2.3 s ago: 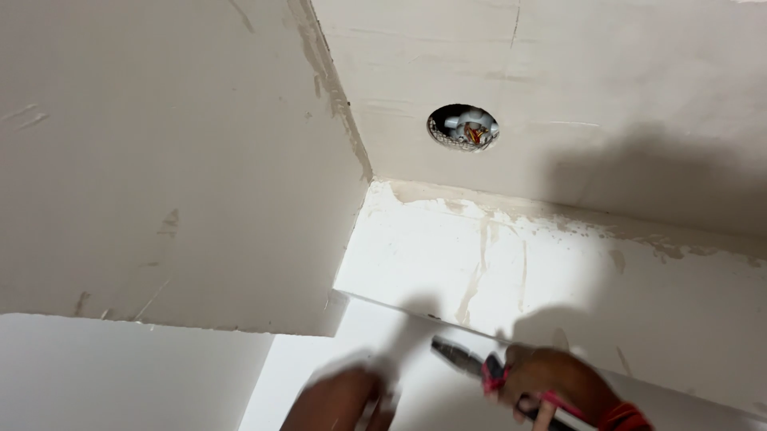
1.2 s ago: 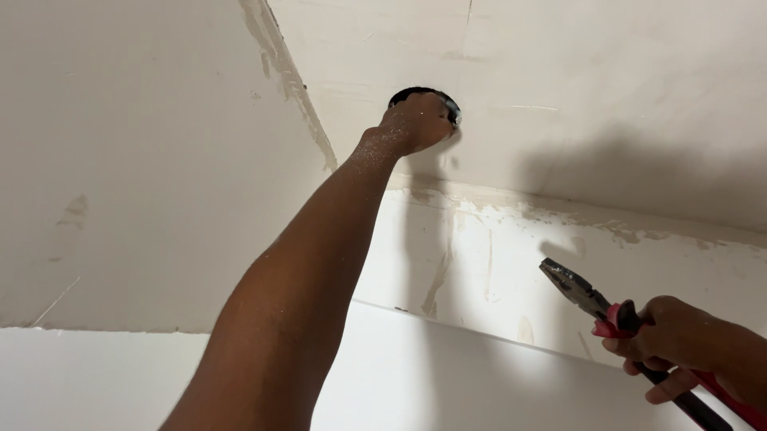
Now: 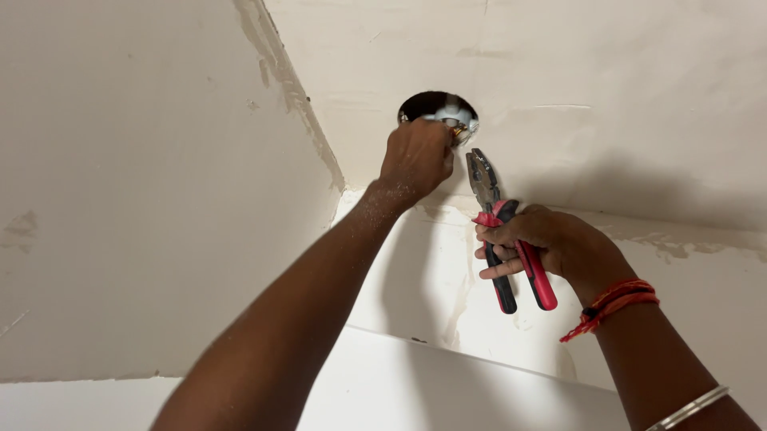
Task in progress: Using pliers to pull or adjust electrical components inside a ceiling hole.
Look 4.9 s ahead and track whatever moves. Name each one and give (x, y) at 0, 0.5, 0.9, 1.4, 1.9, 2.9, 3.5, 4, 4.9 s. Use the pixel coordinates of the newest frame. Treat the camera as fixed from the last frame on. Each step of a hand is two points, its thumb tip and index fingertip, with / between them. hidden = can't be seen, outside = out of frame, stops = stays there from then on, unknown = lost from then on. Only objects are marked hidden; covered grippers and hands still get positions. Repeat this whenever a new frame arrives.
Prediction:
red and black pliers: (501, 220) (470, 213) (465, 205) (459, 191) (452, 197) (418, 274) (469, 345) (466, 213) (450, 198)
left hand: (444, 151)/(439, 153) (421, 155)/(422, 158) (423, 161)/(422, 165) (432, 164)/(423, 164) (428, 170)/(422, 166) (364, 231)/(360, 215) (410, 268)/(407, 259) (439, 155)/(449, 133) (442, 162)/(440, 148)
right hand: (482, 237)/(482, 230) (461, 233)/(460, 225) (454, 222)/(454, 215) (445, 205)/(456, 205) (423, 217)/(442, 218) (401, 279)/(420, 292) (450, 353)/(472, 340) (453, 217)/(452, 221) (437, 191)/(440, 201)

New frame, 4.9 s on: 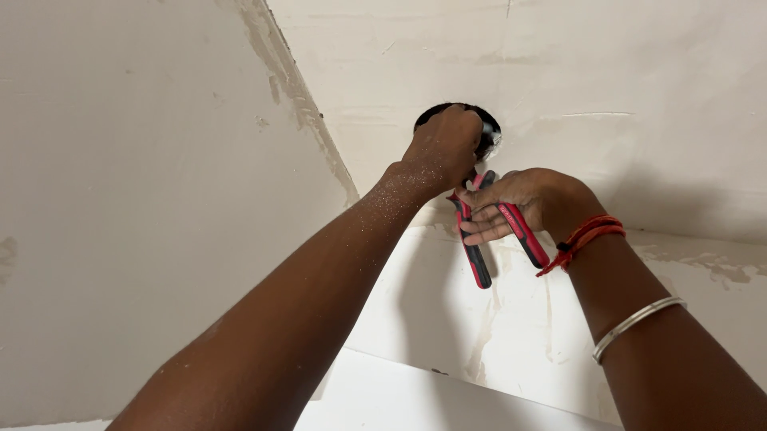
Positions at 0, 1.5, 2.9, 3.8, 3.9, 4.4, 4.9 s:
left hand: (467, 161)/(465, 145) (466, 164)/(459, 158) (456, 154)/(458, 163) (454, 154)/(454, 161) (455, 156)/(452, 164) stops
right hand: (464, 193)/(466, 206) (466, 191)/(473, 199) (470, 187)/(473, 197) (456, 202)/(458, 201) (455, 204)/(458, 203) (453, 199)/(462, 199) (451, 206)/(464, 210)

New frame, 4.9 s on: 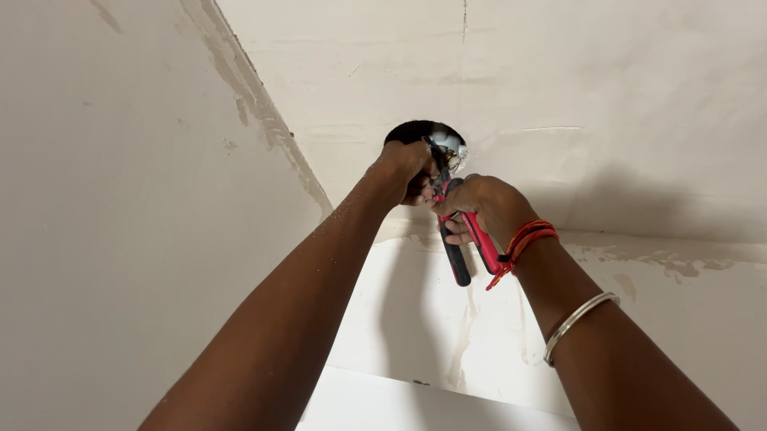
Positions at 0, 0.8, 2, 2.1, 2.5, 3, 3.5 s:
red and black pliers: (453, 199) (467, 219) (498, 215) (495, 218) (492, 224) (491, 221) (486, 217)
left hand: (431, 166)/(429, 173) (482, 214)/(479, 257) (507, 214)/(522, 237) (505, 217)/(519, 236) (504, 216)/(508, 251) (488, 216)/(497, 258) (462, 230)/(499, 254)
right hand: (434, 213)/(446, 216) (442, 226)/(454, 244) (476, 229)/(489, 232) (474, 234)/(486, 237) (475, 227)/(492, 245) (486, 236)/(498, 247) (484, 231)/(480, 231)

